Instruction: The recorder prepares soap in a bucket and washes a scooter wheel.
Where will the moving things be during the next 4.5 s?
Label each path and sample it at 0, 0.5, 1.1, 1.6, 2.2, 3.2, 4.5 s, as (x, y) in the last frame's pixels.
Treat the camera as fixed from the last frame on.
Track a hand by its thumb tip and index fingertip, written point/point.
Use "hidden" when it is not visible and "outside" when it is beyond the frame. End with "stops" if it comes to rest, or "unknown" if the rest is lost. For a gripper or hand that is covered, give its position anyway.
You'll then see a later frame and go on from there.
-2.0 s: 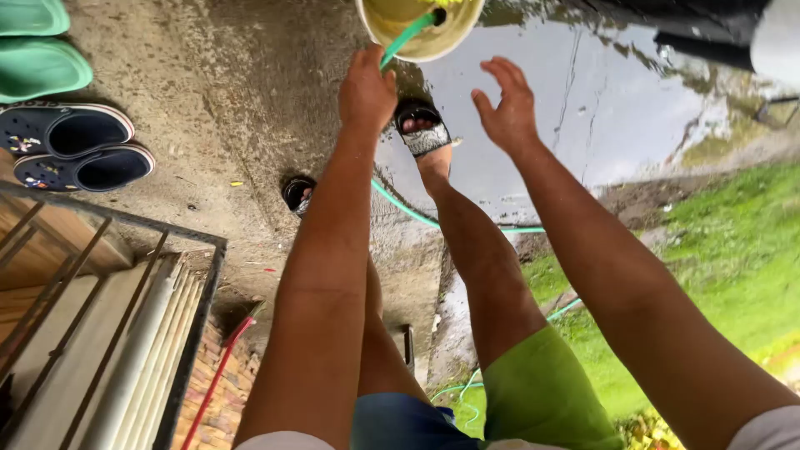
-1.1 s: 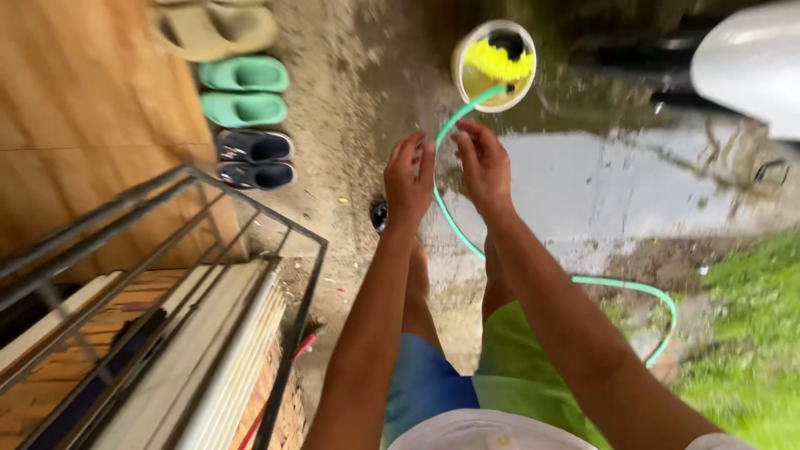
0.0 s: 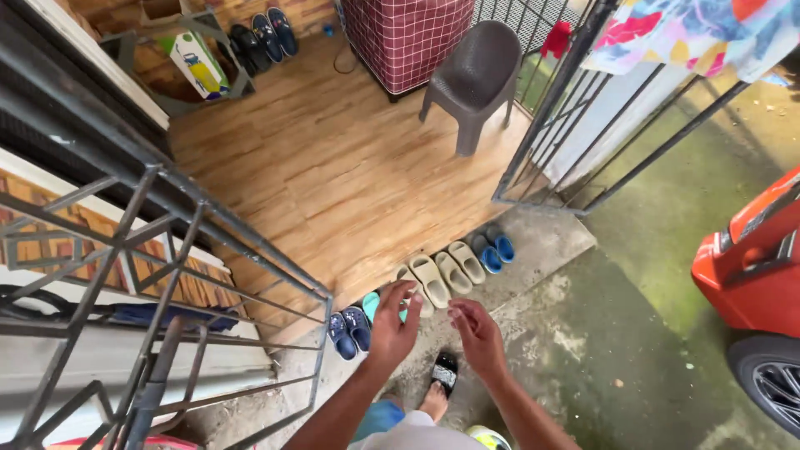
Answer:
left hand: (420, 299)/(414, 285) (502, 323)/(483, 319) (484, 310)/(486, 304) (444, 169)/(436, 156) (317, 4)/(310, 4) outside outside
right hand: (454, 315)/(451, 304) (521, 382)/(534, 387) (557, 371)/(563, 368) (454, 177)/(454, 162) (347, 13)/(347, 12) outside outside

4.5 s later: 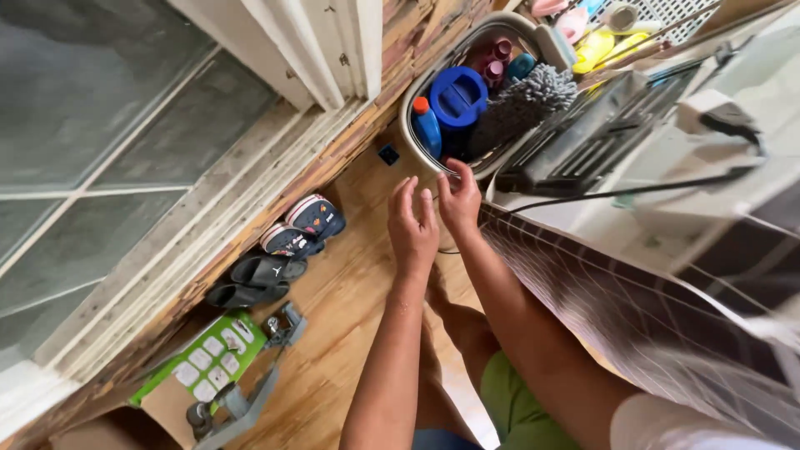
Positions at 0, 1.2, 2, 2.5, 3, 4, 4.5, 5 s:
blue soap bottle: (426, 129) (481, 235) outside outside outside outside outside outside
orange bottle cap: (421, 106) (485, 189) outside outside outside outside outside outside
left hand: (426, 189)/(415, 176) (509, 324)/(495, 293) outside outside outside outside outside outside
right hand: (440, 172)/(450, 160) (495, 298)/(525, 263) outside outside outside outside outside outside

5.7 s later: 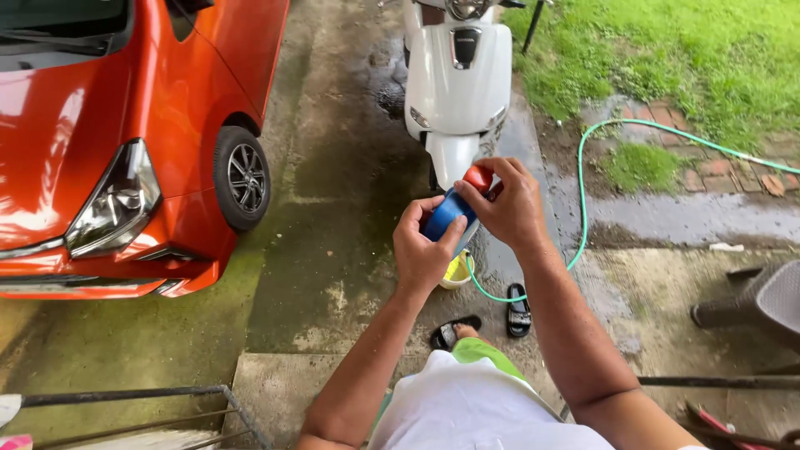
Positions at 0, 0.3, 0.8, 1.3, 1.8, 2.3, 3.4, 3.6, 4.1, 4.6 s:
blue soap bottle: (449, 217) (431, 220) (451, 247) (551, 205) (630, 173) (659, 172) (656, 172) (656, 173) (642, 184) (587, 185)
orange bottle cap: (478, 179) (459, 181) (489, 219) (592, 182) (678, 152) (705, 153) (700, 157) (697, 159) (678, 170) (619, 169)
left hand: (462, 217)/(443, 201) (444, 219)/(425, 203) (466, 243)/(450, 228) (565, 204)/(549, 189) (642, 175)/(628, 157) (671, 170)/(657, 152) (666, 173)/(654, 156) (670, 176)/(657, 157) (668, 190)/(645, 171) (613, 194)/(591, 172)
right hand: (460, 183)/(478, 166) (438, 188)/(453, 172) (466, 222)/(486, 209) (569, 185)/(590, 175) (649, 157)/(676, 148) (679, 153)/(705, 146) (675, 158)/(698, 150) (674, 159)/(697, 151) (657, 172)/(677, 165) (601, 173)/(619, 163)

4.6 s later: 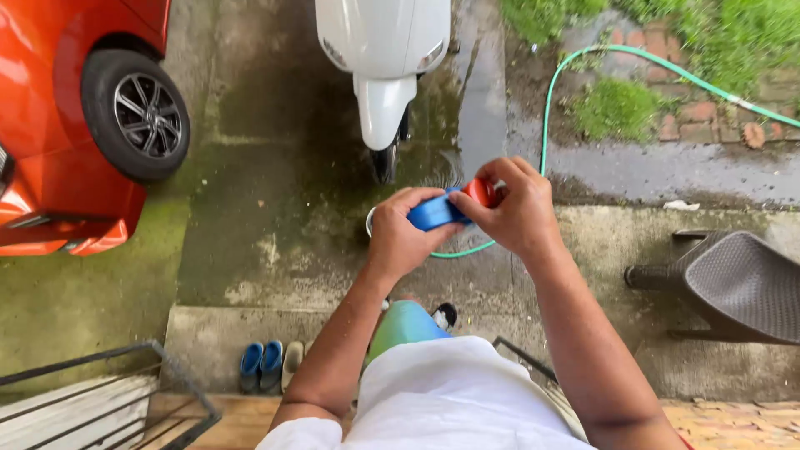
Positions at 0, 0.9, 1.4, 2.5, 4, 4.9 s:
blue soap bottle: (436, 212) (343, 181) (363, 200) (351, 203) (347, 203) (351, 209)
orange bottle cap: (479, 193) (363, 173) (377, 193) (361, 194) stops
left hand: (462, 229)/(443, 195) (356, 191)/(345, 173) (371, 204)/(364, 193) (355, 203)/(347, 193) stops
right hand: (455, 198)/(481, 183) (419, 204)/(424, 203) (410, 228)/(422, 222) (398, 193)/(403, 192) (353, 196)/(363, 194) (356, 191)/(368, 193)

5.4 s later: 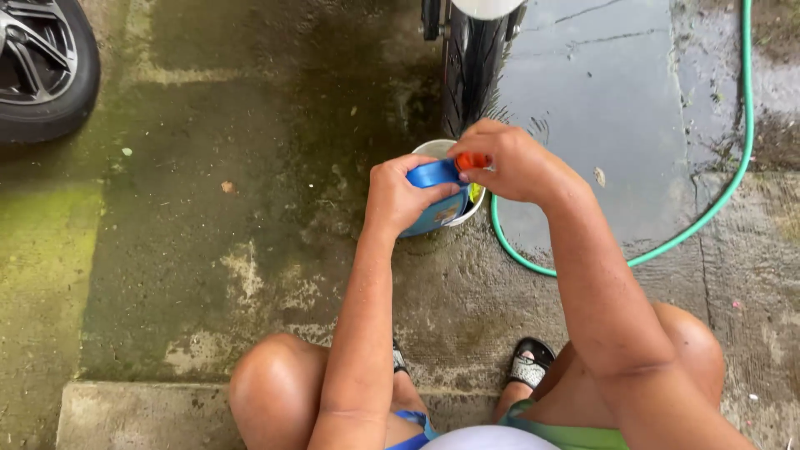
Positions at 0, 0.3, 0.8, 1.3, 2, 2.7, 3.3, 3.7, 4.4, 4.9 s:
blue soap bottle: (435, 190) (438, 182) (421, 190) (408, 214) (359, 219) (351, 207) (351, 212) (351, 213) (397, 200) (423, 182)
orange bottle cap: (471, 161) (470, 157) (481, 139) (419, 230) (400, 238) (403, 235) (407, 232) (406, 231) (459, 158) (456, 156)
left hand: (456, 191)/(436, 167) (459, 184)/(438, 159) (442, 194)/(421, 172) (427, 192)/(408, 176) (429, 189)/(409, 166) (437, 185)/(424, 158) (430, 173)/(422, 155) (430, 172)/(422, 154) (401, 203)/(388, 178) (427, 186)/(417, 154)
right hand: (464, 175)/(455, 157) (456, 169)/(457, 126) (481, 155)/(476, 134) (406, 238)/(416, 228) (384, 241)/(385, 220) (376, 233)/(380, 207) (383, 229)/(388, 208) (385, 229)/(390, 208) (438, 175)/(446, 129) (468, 173)/(439, 150)

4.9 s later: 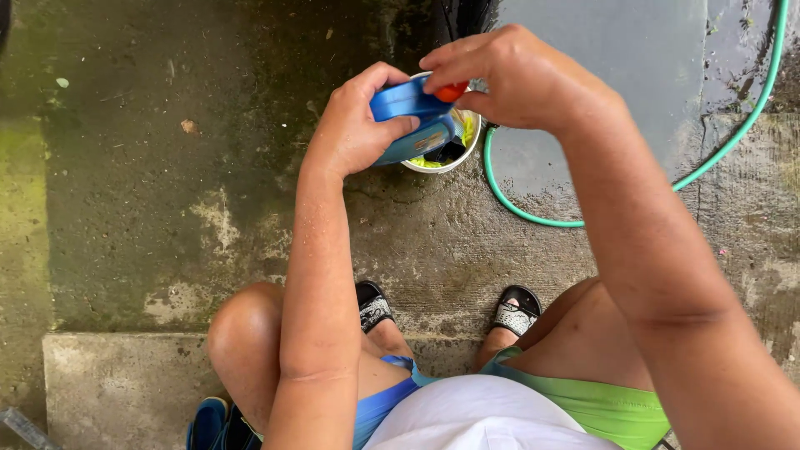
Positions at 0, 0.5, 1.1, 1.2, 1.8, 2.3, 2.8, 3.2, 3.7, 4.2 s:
blue soap bottle: (410, 120) (417, 129) (414, 111) (415, 106) (440, 111) (451, 112) (473, 110) (367, 118) (206, 213) (186, 325)
orange bottle cap: (450, 87) (463, 89) (453, 78) (453, 86) (483, 93) (493, 80) (512, 78) (382, 78) (186, 184) (155, 322)
left hand: (414, 125)/(403, 85) (437, 125)/(429, 86) (433, 117)/(422, 79) (431, 111)/(415, 73) (450, 120)/(441, 82) (467, 117)/(454, 83) (486, 119)/(458, 87) (403, 104)/(359, 63) (229, 214)/(194, 206) (187, 344)/(157, 347)
right hand: (463, 109)/(430, 79) (483, 38)/(512, 77) (453, 100)/(453, 61) (444, 83)/(466, 76) (470, 115)/(479, 80) (467, 71)/(501, 88) (484, 68)/(519, 73) (453, 59)/(463, 50) (472, 95)/(485, 93) (502, 131)/(503, 135)

